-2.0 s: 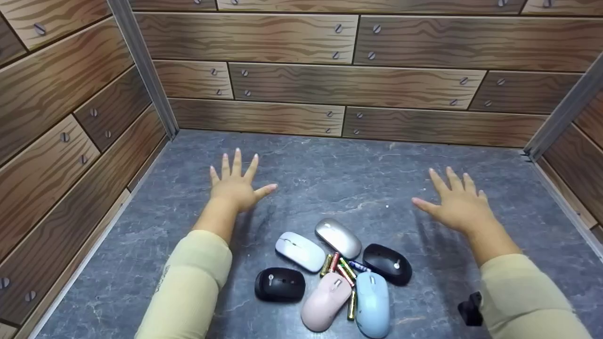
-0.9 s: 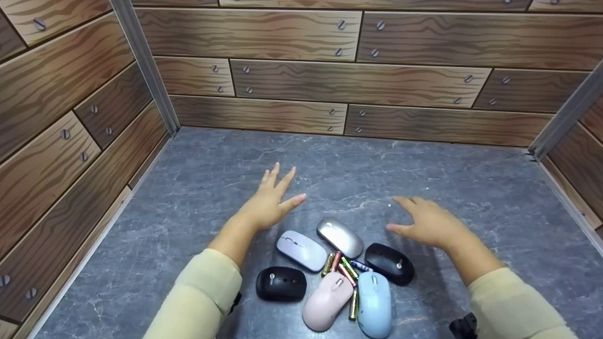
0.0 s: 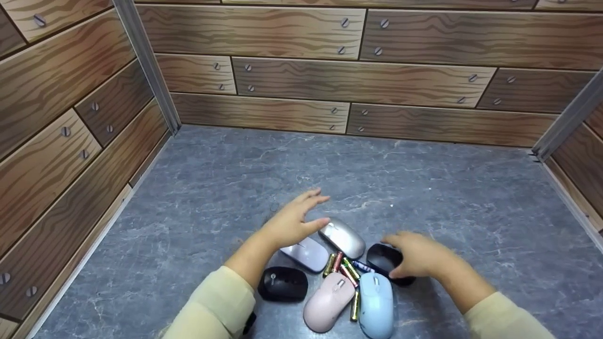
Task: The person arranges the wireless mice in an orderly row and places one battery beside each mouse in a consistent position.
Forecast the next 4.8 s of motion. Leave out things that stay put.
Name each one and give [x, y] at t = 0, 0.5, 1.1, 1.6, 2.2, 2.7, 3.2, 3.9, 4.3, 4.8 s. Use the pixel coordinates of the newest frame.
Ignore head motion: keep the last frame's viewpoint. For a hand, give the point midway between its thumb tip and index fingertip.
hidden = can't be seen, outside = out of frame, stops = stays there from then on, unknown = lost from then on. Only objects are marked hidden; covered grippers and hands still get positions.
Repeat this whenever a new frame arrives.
black wireless mouse: [389, 264] [389, 262] [388, 260] [390, 250] [387, 228] [397, 199] [404, 185] stops
left hand: [337, 211] [342, 219] [343, 222] [342, 220] [343, 208] [345, 194] [349, 181] stops
right hand: [391, 259] [391, 262] [394, 258] [394, 250] [392, 229] [403, 204] [409, 188] [410, 196] [409, 193] [405, 182]

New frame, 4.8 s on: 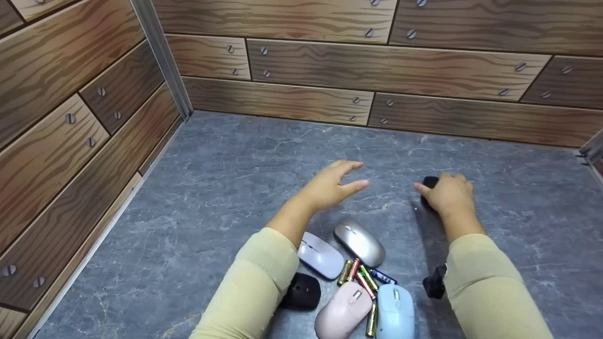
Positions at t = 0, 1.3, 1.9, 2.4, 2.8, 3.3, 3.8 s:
left hand: [372, 177] [350, 189] [343, 198] [342, 210] [343, 214] [343, 221] [343, 222]
right hand: [433, 183] [393, 196] [381, 213] [372, 227] [368, 240] [365, 248] [365, 247]

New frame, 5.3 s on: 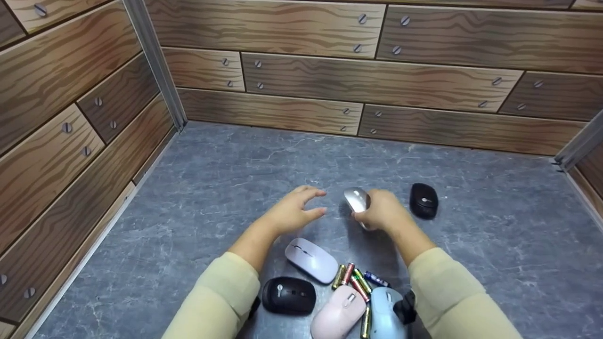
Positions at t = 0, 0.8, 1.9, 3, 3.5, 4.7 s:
silver wireless mouse: [361, 206] [366, 198] [364, 191] stops
left hand: [335, 205] [339, 192] unknown
right hand: [366, 214] [374, 198] [369, 194] [377, 189] [377, 188] [376, 213]

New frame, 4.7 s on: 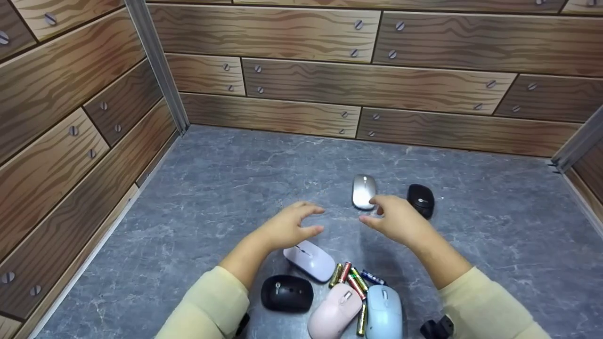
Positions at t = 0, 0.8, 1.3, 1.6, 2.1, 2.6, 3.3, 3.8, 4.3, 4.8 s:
white wireless mouse: [310, 260] [312, 261] [311, 259] [311, 253] [311, 250] [310, 247] [308, 244] [306, 243] [305, 241] [304, 236]
left hand: [332, 223] [328, 261] [325, 262] [327, 256] [320, 239] [326, 241] [323, 241] [316, 244] [314, 246] [314, 239]
right hand: [372, 213] [370, 220] [368, 222] stops

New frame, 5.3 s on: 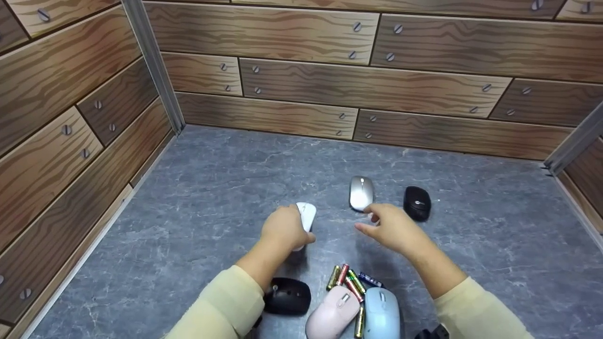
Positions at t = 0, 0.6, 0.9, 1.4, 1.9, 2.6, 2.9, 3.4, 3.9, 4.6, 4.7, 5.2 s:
white wireless mouse: [301, 225] [306, 197] [304, 191] [308, 189] stops
left hand: [312, 226] [315, 199] [314, 193] [318, 190] [320, 192] [319, 194] [318, 192] stops
right hand: [367, 222] [363, 209] [361, 203] [356, 193] [351, 192] [353, 193] [355, 192] [358, 193] [362, 192] [365, 197] [366, 199] [365, 206]

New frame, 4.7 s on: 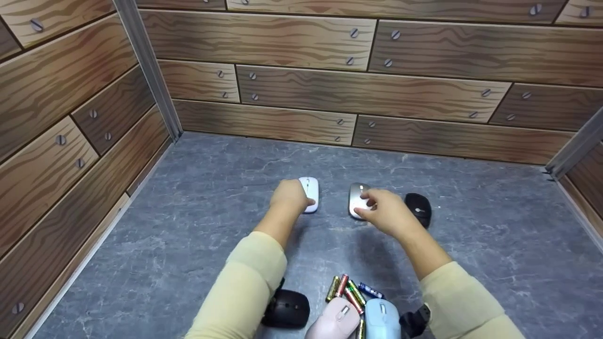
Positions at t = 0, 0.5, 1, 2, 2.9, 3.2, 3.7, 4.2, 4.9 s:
black wireless mouse: [285, 309] [285, 309] [285, 309] [285, 309] [283, 314] [283, 313] [290, 298] [298, 265] [301, 239]
left hand: [314, 201] [313, 200] [321, 225] [311, 302] [299, 314] [299, 313] [306, 292] [312, 265] [315, 236]
right hand: [365, 207] [365, 215] [365, 222] [364, 239] [361, 249] [362, 249] [364, 247] [363, 245] [363, 239]

